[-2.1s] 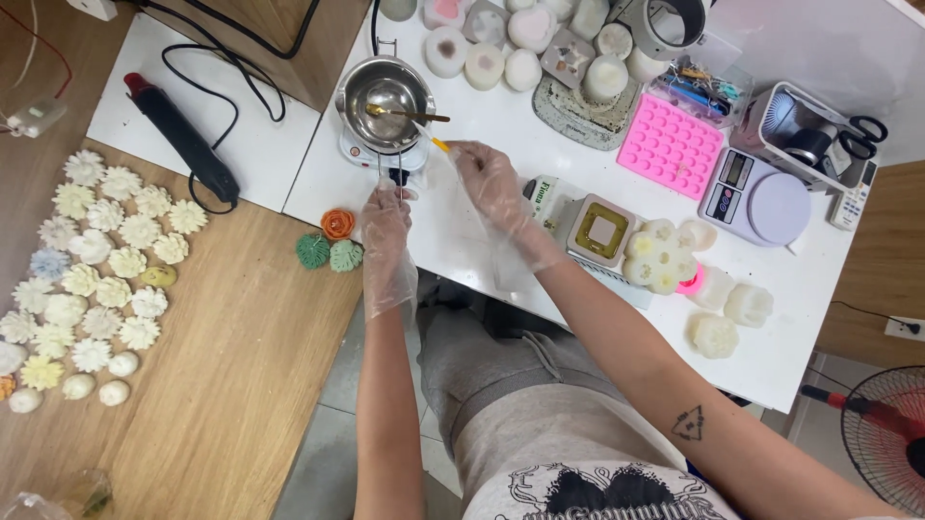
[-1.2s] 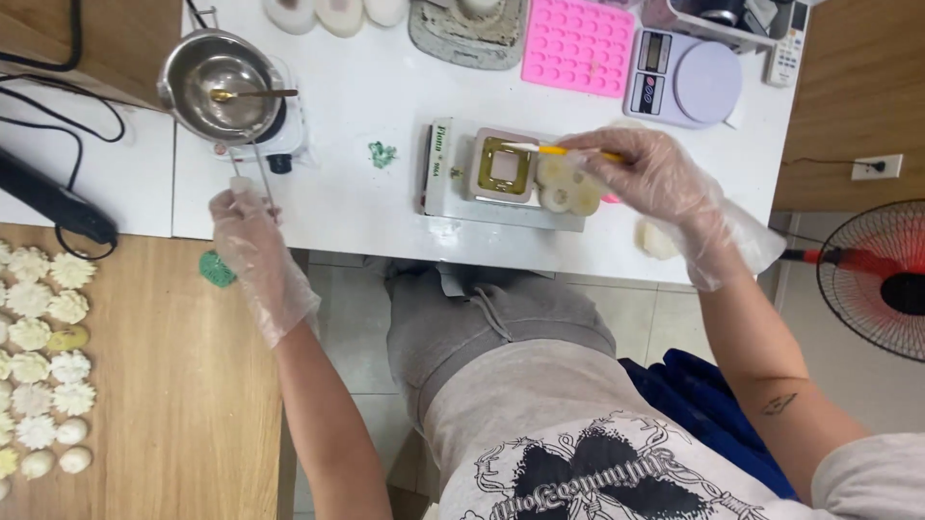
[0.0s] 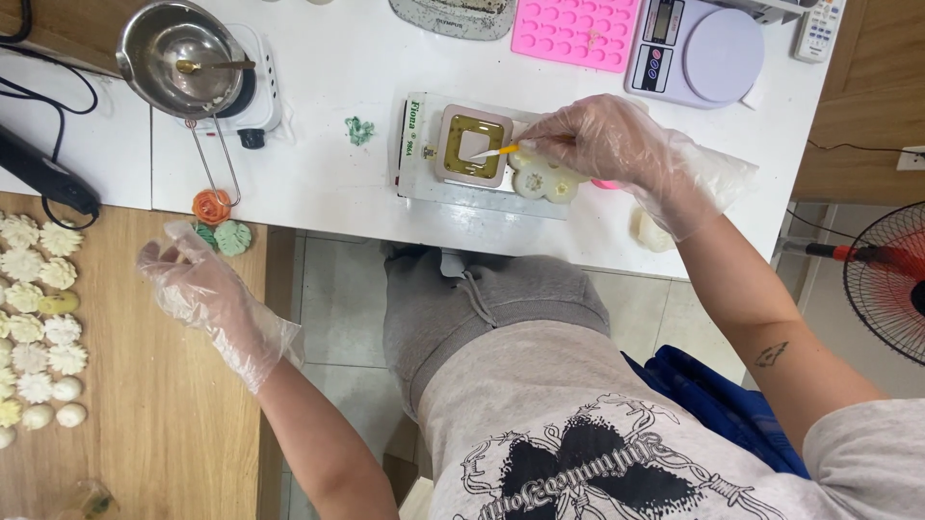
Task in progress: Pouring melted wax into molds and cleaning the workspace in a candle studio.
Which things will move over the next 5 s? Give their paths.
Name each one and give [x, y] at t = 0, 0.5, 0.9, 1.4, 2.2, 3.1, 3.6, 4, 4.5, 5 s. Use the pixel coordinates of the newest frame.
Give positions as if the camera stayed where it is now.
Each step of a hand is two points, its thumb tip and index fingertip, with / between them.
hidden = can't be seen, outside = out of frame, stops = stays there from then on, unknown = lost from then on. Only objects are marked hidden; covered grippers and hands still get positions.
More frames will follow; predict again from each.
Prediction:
yellow-handled craft spatula: [510, 149] [533, 149] [547, 129] [289, 129] [247, 139] [256, 137] [258, 129] [280, 155] [272, 133] [282, 162]
steel melting pot with wire handle: [182, 61] [182, 61] [182, 61] [182, 61] [205, 82] [188, 84] [187, 89] [191, 88] [181, 93] [168, 95]
left hand: [173, 226]/[150, 245] [176, 222]/[154, 238] [178, 201]/[177, 213] [211, 178]/[240, 179] [255, 156]/[287, 169] [253, 155]/[286, 171] [262, 161]/[291, 174] [272, 161]/[296, 173] [264, 161]/[295, 174] [262, 162]/[293, 174]
right hand: [536, 149]/[525, 138] [565, 152]/[557, 139] [578, 133]/[586, 164] [293, 137]/[302, 153] [255, 163]/[233, 138] [279, 174]/[242, 142] [283, 167]/[245, 132] [303, 187]/[260, 162] [293, 178]/[243, 133] [292, 194]/[271, 155]

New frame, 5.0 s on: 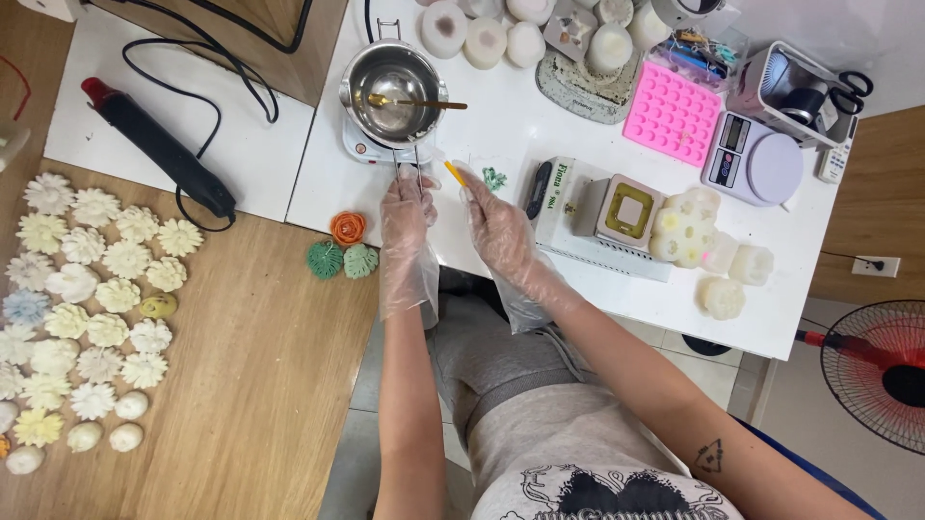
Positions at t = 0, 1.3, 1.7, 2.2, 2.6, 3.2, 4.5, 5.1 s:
yellow-handled craft spatula: [454, 172] [713, 219] [697, 200] [635, 77] [650, 76] [657, 92] stops
steel melting pot with wire handle: [393, 94] [450, 94] [450, 94] [450, 94] [450, 94] [450, 94] [367, 86] [368, 88]
left hand: [406, 169]/[430, 186] [359, 176]/[308, 180] [653, 252]/[617, 196] [574, 321]/[520, 296] [488, 333]/[450, 319] [410, 202]/[373, 211] [414, 174]/[431, 195] [419, 181]/[435, 194]
right hand: [469, 201]/[464, 163] [807, 242]/[775, 237] [758, 218]/[760, 213] [683, 102]/[690, 90] [707, 90]/[717, 75] [612, 130]/[615, 95] [427, 66]/[430, 70] [414, 72]/[420, 89]

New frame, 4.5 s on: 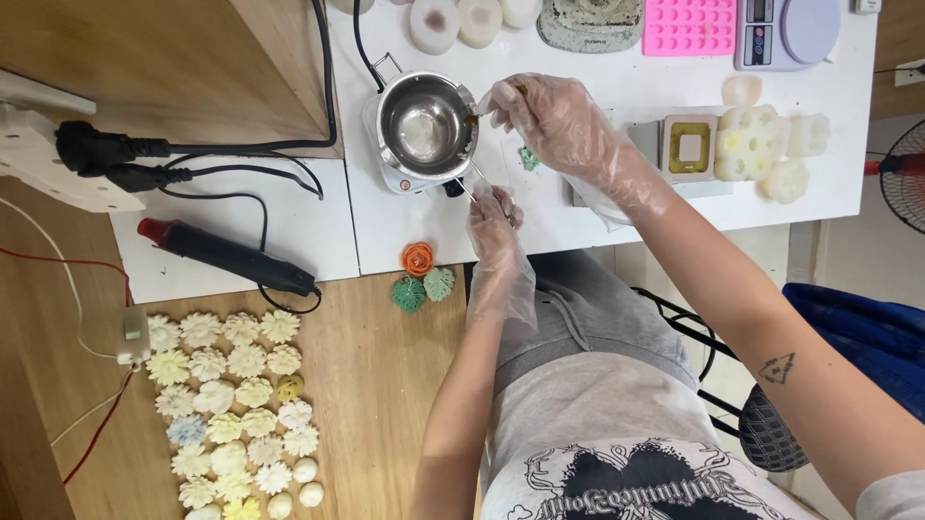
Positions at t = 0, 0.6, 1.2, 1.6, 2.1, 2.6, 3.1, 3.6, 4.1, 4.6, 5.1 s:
steel melting pot with wire handle: [426, 127] [425, 126] [425, 128] [428, 123] [427, 122] [430, 121] [431, 122] [402, 133] [426, 120] [430, 112] [430, 112]
gold stirring spoon: [473, 120] [472, 130] [483, 128] [498, 128] [484, 138] [469, 130] [456, 99] [438, 119] stops
left hand: [479, 183]/[502, 196] [483, 186]/[504, 194] [481, 184]/[507, 196] [481, 180]/[507, 195] [486, 180]/[508, 194] [488, 180]/[503, 183] [485, 178]/[511, 192] [414, 217]/[417, 219] [356, 201]/[353, 207] [329, 271]/[304, 275] [422, 294]/[386, 270]
right hand: [499, 98]/[495, 95] [488, 110]/[490, 118] [498, 109]/[494, 118] [537, 84]/[525, 111] [520, 92]/[508, 113] [479, 97]/[481, 116] [478, 70]/[469, 81] [526, 60]/[520, 39] [569, 181]/[554, 164] [540, 199]/[530, 182] [516, 251]/[501, 236]

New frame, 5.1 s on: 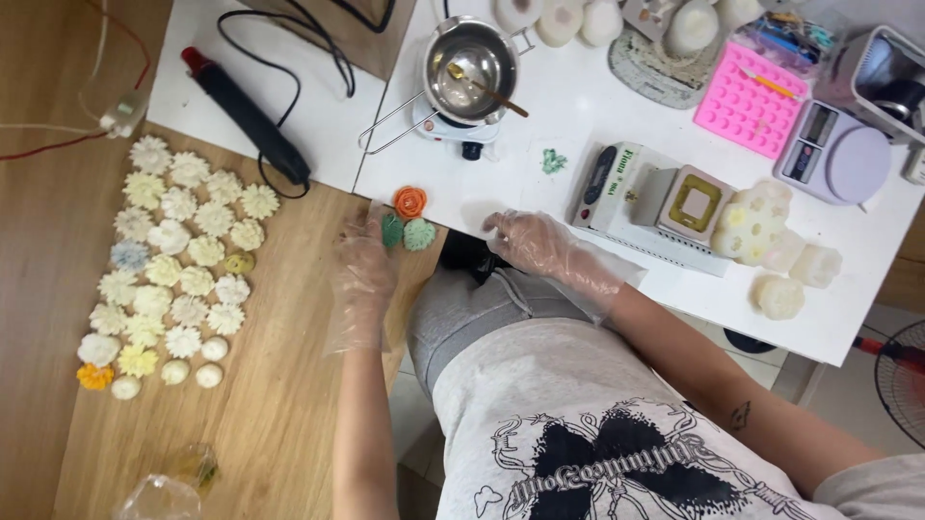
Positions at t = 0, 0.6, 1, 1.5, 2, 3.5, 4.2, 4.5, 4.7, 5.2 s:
gold stirring spoon: [487, 91] [487, 91] [487, 91] [487, 91] [487, 91] [480, 69] [458, 67] [452, 61] [452, 58] [507, 78]
dark green wax flower candle: [392, 230] [366, 234] [413, 233] [463, 62] hidden [463, 84] stops
left hand: [395, 241]/[373, 202] [386, 244]/[369, 235] [403, 260]/[407, 196] [455, 103]/[449, 54] [425, 86]/[417, 55] [393, 188]/[395, 171] [394, 238]/[395, 220] [397, 234]/[399, 216] [395, 240]/[398, 216] [422, 232]/[421, 216]
right hand: [495, 244]/[489, 226] [551, 225]/[552, 207] [541, 224]/[537, 202] [545, 217]/[540, 200] [562, 211]/[558, 193] [493, 62]/[503, 59] [461, 77]/[461, 65] [456, 70]/[448, 53] [451, 81]/[447, 62] [571, 24]/[572, 8]

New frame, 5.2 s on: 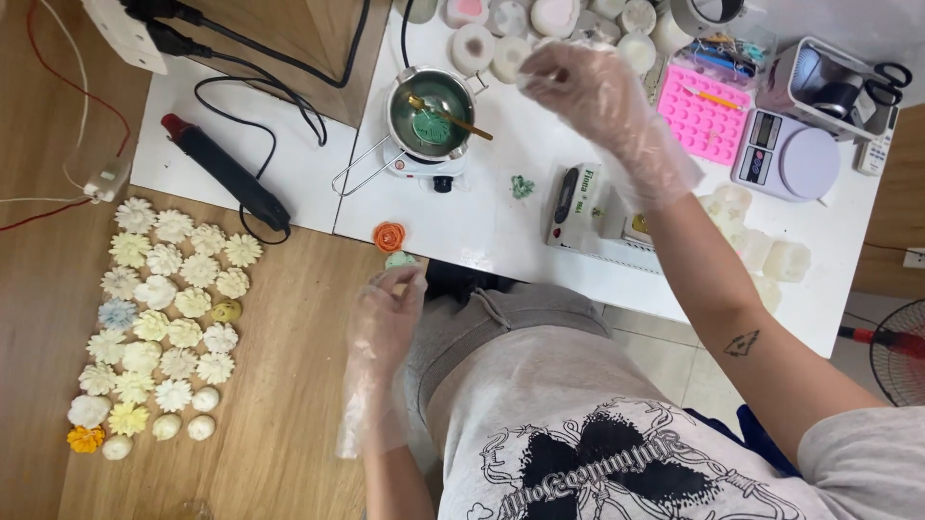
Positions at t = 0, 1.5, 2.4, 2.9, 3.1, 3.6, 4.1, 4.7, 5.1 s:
white paper tissue: [520, 192] [536, 215] [538, 227] [542, 234] [532, 231] [441, 134] [455, 137] [459, 127] [488, 153]
pile of green wax shavings: [522, 186] [522, 186] [540, 221] [538, 223] [526, 220] [419, 126] [427, 135] [418, 135] [418, 135]
left hand: [415, 279]/[413, 265] [514, 220]/[504, 207] [519, 231]/[516, 223] [520, 236]/[516, 228] [509, 240]/[505, 228] [420, 148]/[397, 129] [439, 148]/[415, 143] [416, 148]/[382, 148] [461, 166]/[458, 152]
right hand: [525, 80]/[524, 68] [551, 214]/[570, 196] [549, 225]/[559, 227] [563, 239]/[561, 231] [555, 233]/[554, 225] [445, 107]/[459, 111] [458, 99]/[465, 104] [476, 96]/[472, 86] [526, 128]/[519, 112]

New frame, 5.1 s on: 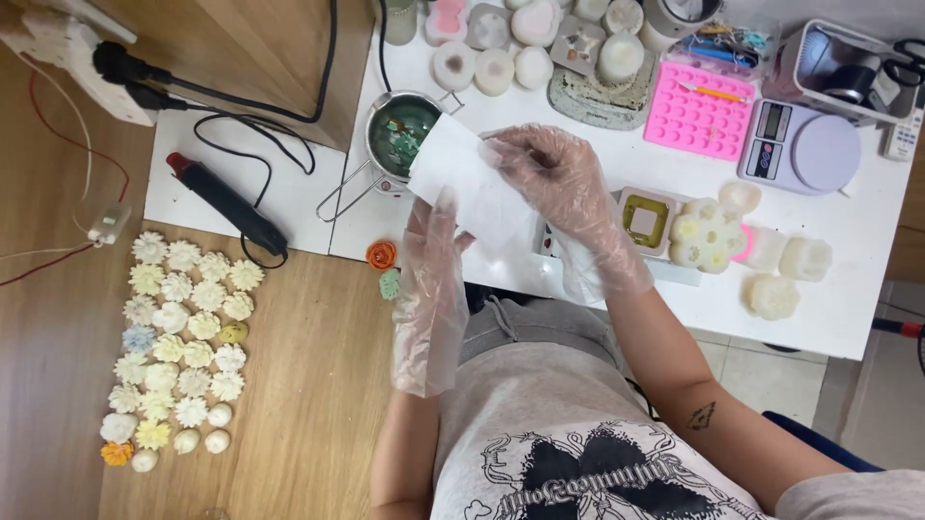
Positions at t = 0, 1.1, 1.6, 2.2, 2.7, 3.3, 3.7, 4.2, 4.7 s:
white paper tissue: [465, 181] [547, 164] [500, 246] [497, 209] [536, 215] [492, 298] [526, 275] [556, 300] [594, 315]
left hand: [439, 197]/[442, 178] [501, 366]/[506, 368] [451, 284]/[486, 296] [456, 264]/[514, 296] [471, 259]/[529, 301] [458, 258]/[508, 281] [457, 255]/[512, 281] [440, 251]/[505, 286] [366, 85]/[459, 116]
right hand: [497, 156]/[491, 141] [549, 163]/[548, 152] [522, 263]/[497, 234] [510, 224]/[485, 199] [558, 234]/[530, 211] [506, 317]/[482, 294] [529, 299]/[516, 269] [576, 313]/[571, 285] [612, 329]/[610, 299]

